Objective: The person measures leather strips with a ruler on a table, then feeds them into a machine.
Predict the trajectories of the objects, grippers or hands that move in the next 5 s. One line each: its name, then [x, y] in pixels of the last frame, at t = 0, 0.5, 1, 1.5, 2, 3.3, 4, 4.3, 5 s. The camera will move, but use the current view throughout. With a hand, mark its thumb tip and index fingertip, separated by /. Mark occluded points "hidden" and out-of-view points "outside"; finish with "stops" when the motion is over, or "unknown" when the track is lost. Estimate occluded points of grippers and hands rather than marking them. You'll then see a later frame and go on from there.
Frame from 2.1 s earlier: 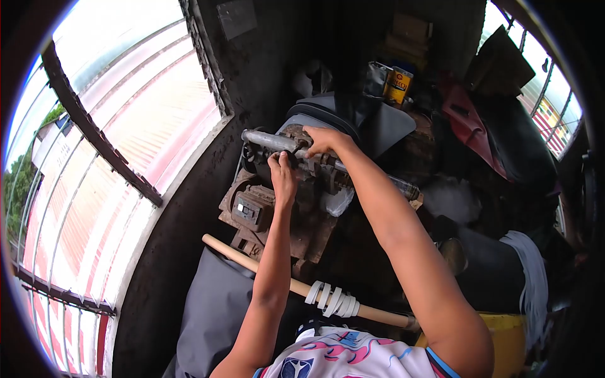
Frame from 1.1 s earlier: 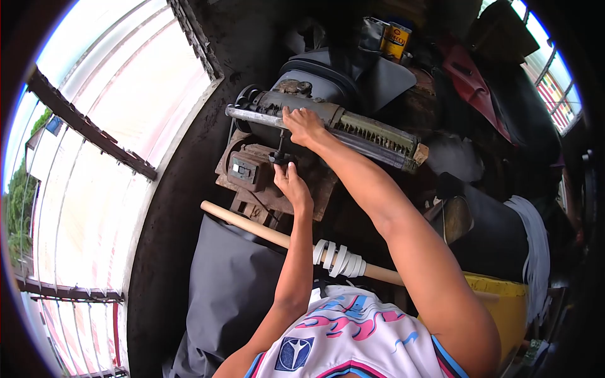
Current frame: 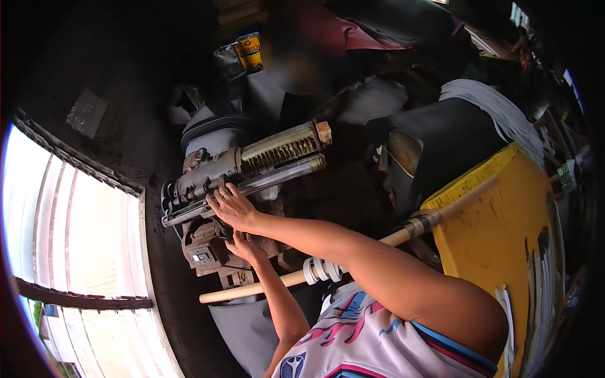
left hand: [234, 231]/[226, 235] [261, 236]/[243, 237] [466, 266]/[459, 244] [502, 341]/[513, 328] outside outside stops
right hand: [222, 211]/[210, 195] [428, 268]/[431, 259] [466, 366]/[471, 364] outside outside outside stops

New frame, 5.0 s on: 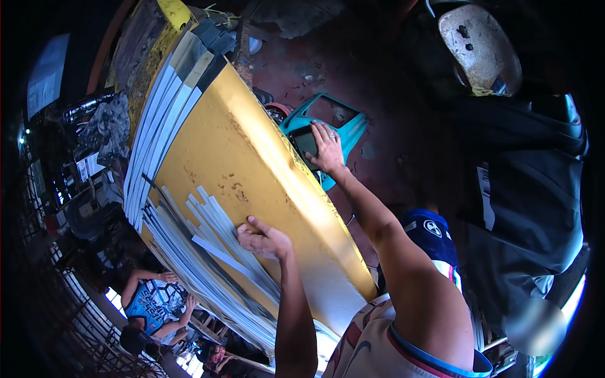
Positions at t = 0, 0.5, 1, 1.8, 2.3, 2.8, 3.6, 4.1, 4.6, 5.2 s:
right hand: [306, 154]/[312, 125] [306, 153]/[313, 124] [316, 162]/[314, 127] [323, 166]/[319, 131] [319, 166]/[319, 131] [309, 154]/[318, 124] [320, 150]/[327, 125] [316, 152]/[324, 126] [311, 160]/[320, 132] [309, 168]/[316, 137]

